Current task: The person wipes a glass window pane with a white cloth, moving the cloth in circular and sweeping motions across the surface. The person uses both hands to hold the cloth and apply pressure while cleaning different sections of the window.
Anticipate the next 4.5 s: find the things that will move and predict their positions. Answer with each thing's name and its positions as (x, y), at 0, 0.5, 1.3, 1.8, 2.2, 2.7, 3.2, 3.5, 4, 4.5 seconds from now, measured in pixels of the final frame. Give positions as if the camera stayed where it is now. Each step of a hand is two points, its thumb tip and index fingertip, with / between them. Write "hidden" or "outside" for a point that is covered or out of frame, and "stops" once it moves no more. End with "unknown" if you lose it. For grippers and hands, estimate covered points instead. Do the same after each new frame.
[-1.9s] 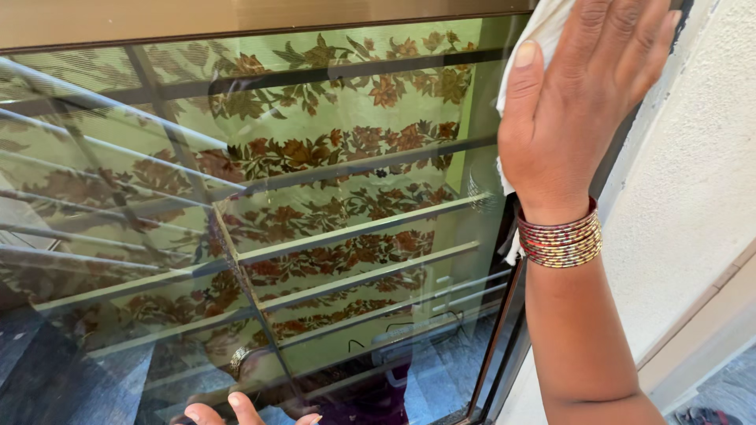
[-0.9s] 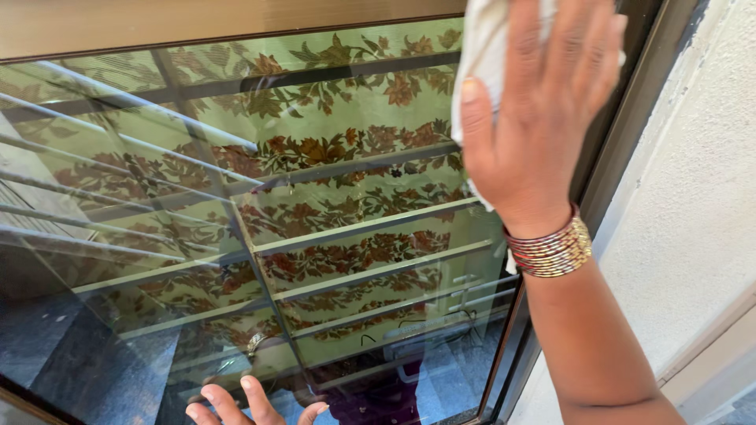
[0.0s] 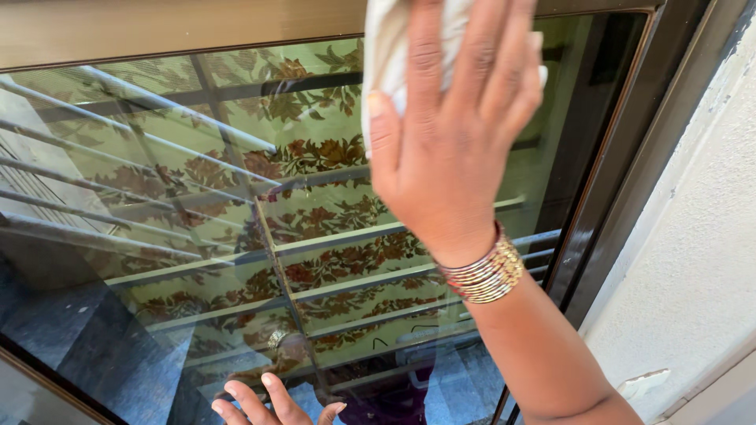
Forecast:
white cloth: (408, 59) (390, 65) (357, 62) (211, 78) (96, 91) outside outside outside outside (28, 350)
left hand: (333, 403)/(266, 374) (333, 401)/(267, 370) (335, 403)/(266, 376) (336, 404)/(266, 377) (335, 403)/(264, 377) (327, 403)/(256, 380) (325, 400)/(257, 379) (324, 400)/(258, 378) (309, 408)/(263, 378) outside
right hand: (381, 93)/outside (362, 101)/(400, 9) (330, 93)/outside (158, 126)/(142, 27) (54, 152)/outside outside outside outside outside (45, 410)/outside

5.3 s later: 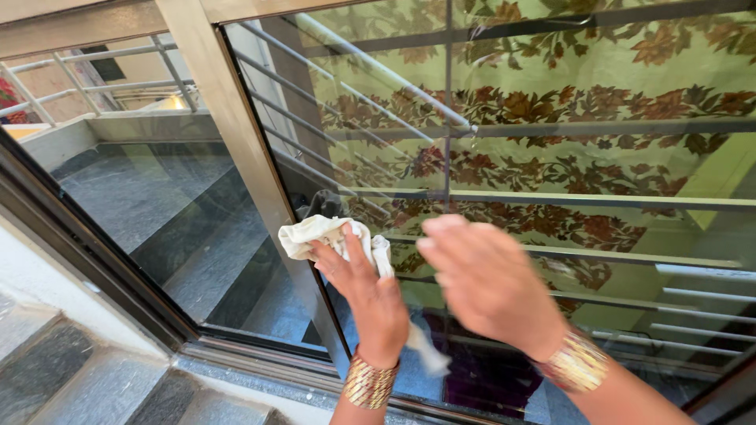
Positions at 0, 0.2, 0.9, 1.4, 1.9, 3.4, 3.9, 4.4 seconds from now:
white cloth: (337, 242) (328, 237) (290, 237) (315, 297) (325, 322) (378, 335) (373, 315) (456, 302)
left hand: (390, 273)/(348, 232) (392, 253)/(346, 222) (345, 256)/(298, 230) (365, 310)/(325, 291) (368, 332)/(334, 316) (408, 350)/(392, 330) (410, 334)/(387, 310) (486, 333)/(475, 306)
right hand: (447, 274)/(429, 240) (570, 269)/(583, 226) (642, 307)/(688, 276) (636, 304)/(678, 276) (605, 301)/(655, 267) (579, 313)/(624, 274) (583, 315)/(625, 279) (583, 320)/(626, 281)

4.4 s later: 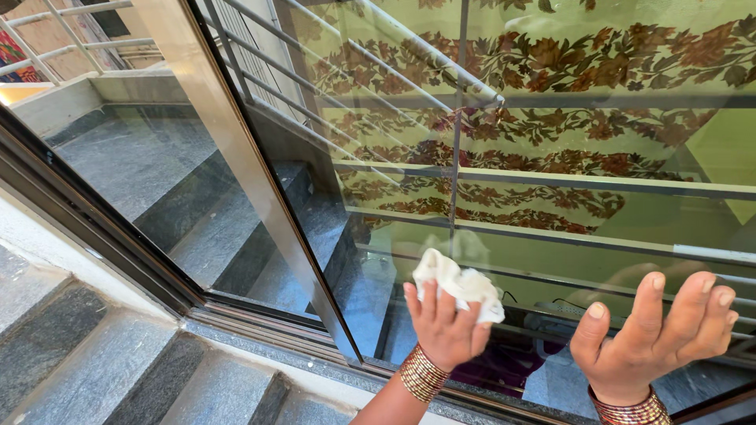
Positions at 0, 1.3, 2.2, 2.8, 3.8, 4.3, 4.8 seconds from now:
white cloth: (457, 287) (318, 262) (294, 297) (307, 314) (438, 305) (469, 346) (421, 317)
left hand: (487, 320)/(478, 292) (357, 284)/(333, 260) (331, 312)/(300, 299) (339, 323)/(308, 313) (468, 328)/(456, 303) (486, 369)/(488, 358) (445, 341)/(439, 325)
right hand: (599, 313)/(653, 274) (597, 317)/(650, 277) (588, 313)/(639, 270) (584, 310)/(633, 269) (587, 309)/(633, 270) (590, 309)/(634, 273) (588, 313)/(628, 279)

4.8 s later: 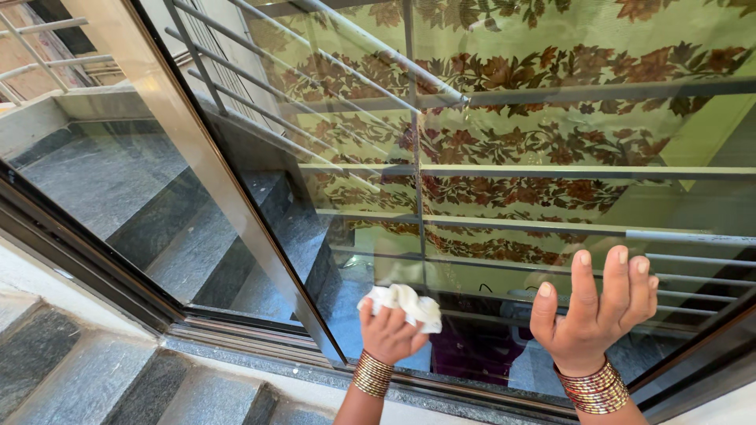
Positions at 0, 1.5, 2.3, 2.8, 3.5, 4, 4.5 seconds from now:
white cloth: (402, 306) (480, 294) (480, 297) (464, 281) (449, 282) (502, 344) (518, 339)
left hand: (425, 327)/(419, 312) (470, 348)/(471, 328) (383, 285)/(364, 264) (382, 287)/(363, 266) stops
right hand: (548, 287)/(582, 254) (460, 336)/(469, 292) (461, 328)/(480, 287) (427, 302)/(468, 270) (429, 298)/(440, 270) (493, 360)/(488, 339) (497, 351)/(503, 332)

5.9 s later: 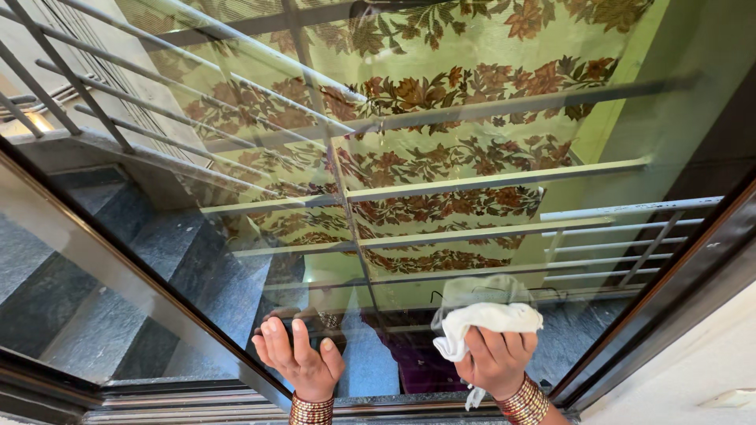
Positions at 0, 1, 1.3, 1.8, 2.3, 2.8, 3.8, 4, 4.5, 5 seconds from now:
white cloth: (487, 323) (496, 289) (512, 273) (523, 330) (549, 312) (583, 283) (553, 353) (570, 346) (625, 307) (605, 333)
left hand: (324, 340)/(298, 319) (319, 338)/(289, 317) (319, 335)/(288, 314) (317, 335)/(288, 314) (320, 339)/(289, 318) (319, 336)/(289, 316) (316, 336)/(284, 315) (317, 336)/(285, 315) (321, 304)/(321, 334) (318, 307)/(320, 330)
right hand: (459, 340)/(466, 323) (462, 313)/(483, 285) (468, 301)/(495, 273) (481, 347)/(504, 327) (505, 333)/(535, 308) (531, 308)/(577, 269) (518, 360)/(538, 349) (531, 356)/(560, 343) (591, 321)/(616, 306) (570, 339)/(602, 327)

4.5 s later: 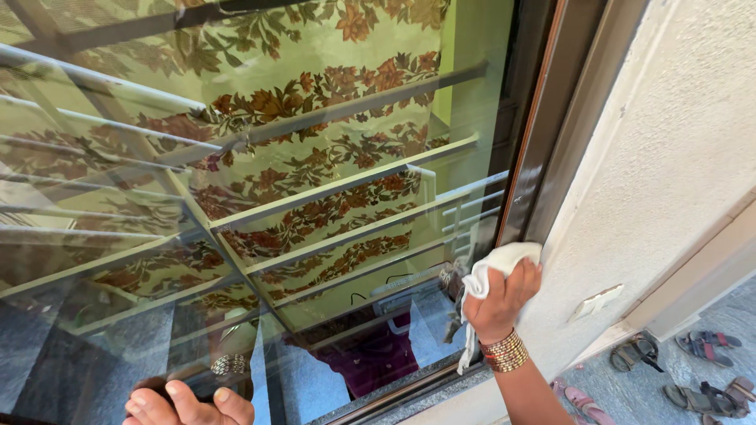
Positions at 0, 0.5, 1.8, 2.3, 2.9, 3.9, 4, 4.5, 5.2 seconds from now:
white cloth: (499, 267) (493, 292) (467, 336) (442, 311) (420, 365) (365, 385) (355, 376) (336, 368) (364, 404)
left hand: (211, 352)/(211, 388) (211, 356)/(213, 383) (218, 379)/(170, 369) (216, 383)/(168, 373) (217, 385)/(172, 374) (224, 387)/(183, 374) (225, 386)/(185, 374) (222, 385)/(183, 372) (228, 383)/(191, 370)
right hand: (478, 287)/(492, 268) (469, 307)/(489, 288) (452, 351)/(460, 333) (420, 335)/(433, 315) (418, 378)/(403, 372) (378, 395)/(356, 394) (366, 389)/(345, 386) (335, 383)/(313, 382) (380, 416)/(359, 411)

